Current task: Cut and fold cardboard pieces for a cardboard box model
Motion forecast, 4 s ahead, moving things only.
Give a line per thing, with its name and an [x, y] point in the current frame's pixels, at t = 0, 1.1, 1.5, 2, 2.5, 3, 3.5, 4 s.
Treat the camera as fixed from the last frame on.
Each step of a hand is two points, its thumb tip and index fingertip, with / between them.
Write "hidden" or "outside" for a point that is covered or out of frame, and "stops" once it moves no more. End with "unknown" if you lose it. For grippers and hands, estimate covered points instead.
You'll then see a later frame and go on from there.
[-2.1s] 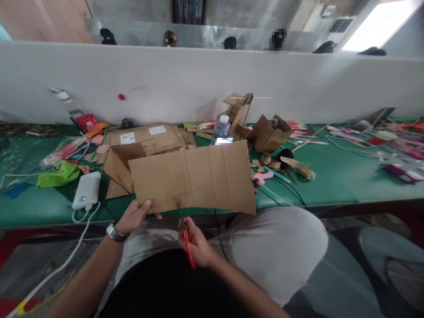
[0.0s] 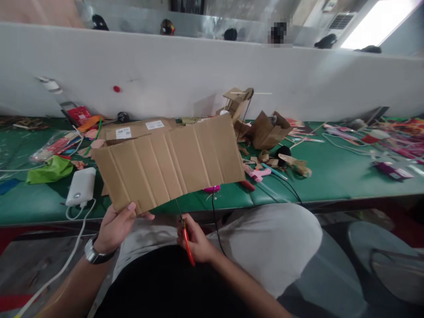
left hand: [136, 204]/[139, 199] [141, 193]/[144, 192] [147, 198]/[152, 196] [153, 200]/[158, 198] stops
right hand: [176, 242]/[180, 230] [177, 240]/[177, 230] [179, 235]/[178, 227] [181, 227]/[179, 225] stops

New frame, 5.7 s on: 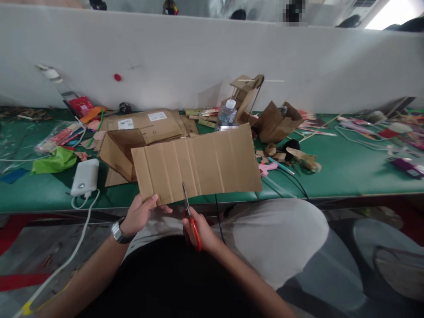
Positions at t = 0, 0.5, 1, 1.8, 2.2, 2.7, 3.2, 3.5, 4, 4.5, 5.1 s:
left hand: [160, 194]/[166, 194] [160, 194]/[166, 194] [160, 194]/[165, 196] [159, 194]/[163, 194] [157, 194]/[159, 193] [147, 188]/[145, 188] [152, 193]/[156, 192] [153, 194]/[156, 193] [148, 191]/[151, 188] [141, 189]/[144, 184] [136, 199]/[157, 201]
right hand: [180, 219]/[183, 222] [179, 221]/[182, 222] [184, 217]/[184, 220] [177, 220]/[184, 218] [177, 221]/[185, 217] [176, 229]/[183, 224] [181, 226]/[181, 223] [181, 225]/[181, 222] [180, 227]/[182, 225] [175, 237]/[181, 230] [179, 233]/[180, 230]

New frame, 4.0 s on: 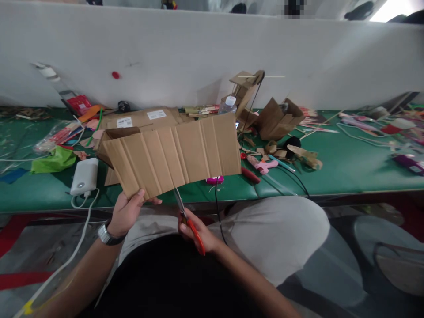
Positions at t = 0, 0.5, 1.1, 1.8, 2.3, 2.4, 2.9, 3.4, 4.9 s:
left hand: [147, 190]/[150, 187] [139, 188]/[143, 183] [135, 198]/[156, 200] [146, 200]/[155, 196] [150, 202]/[158, 201] [151, 201]/[160, 198] [155, 199]/[163, 196] [154, 200]/[162, 204] [156, 197]/[165, 206]
right hand: [180, 226]/[182, 223] [174, 236]/[181, 229] [179, 231]/[180, 228] [180, 227]/[180, 225] [181, 220]/[182, 224] [180, 219]/[181, 222] [179, 219]/[182, 206] [181, 216]/[177, 203] [182, 210]/[177, 204]

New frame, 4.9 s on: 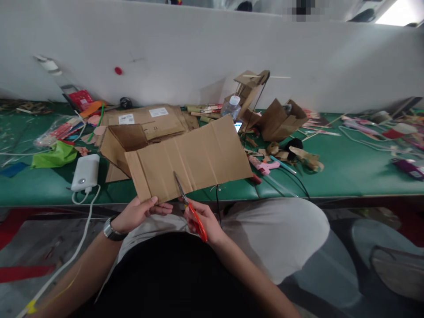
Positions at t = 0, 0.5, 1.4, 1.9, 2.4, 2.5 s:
left hand: [158, 196]/[167, 204] [158, 196]/[166, 205] [156, 188]/[158, 182] [156, 188]/[159, 184] [159, 193]/[162, 186] [159, 193]/[162, 187]
right hand: [184, 209]/[178, 202] [185, 209]/[178, 204] [181, 211]/[175, 206] [181, 210]/[175, 205] [181, 207]/[178, 216] [181, 207]/[177, 218]

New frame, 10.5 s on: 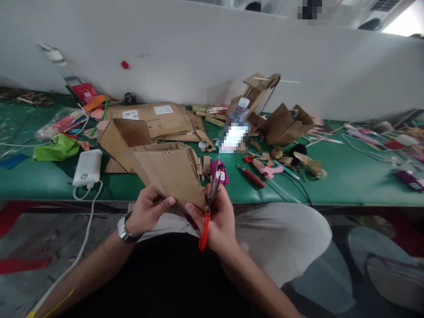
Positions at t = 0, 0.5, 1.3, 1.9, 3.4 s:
left hand: [176, 199]/[174, 191] [174, 196]/[168, 193] [165, 192]/[164, 182] [156, 178]/[167, 180] [171, 182]/[171, 186]
right hand: [184, 205]/[201, 197] [192, 190]/[200, 191] [196, 195]/[200, 197] [216, 264]/[199, 247] [193, 220]/[188, 228]

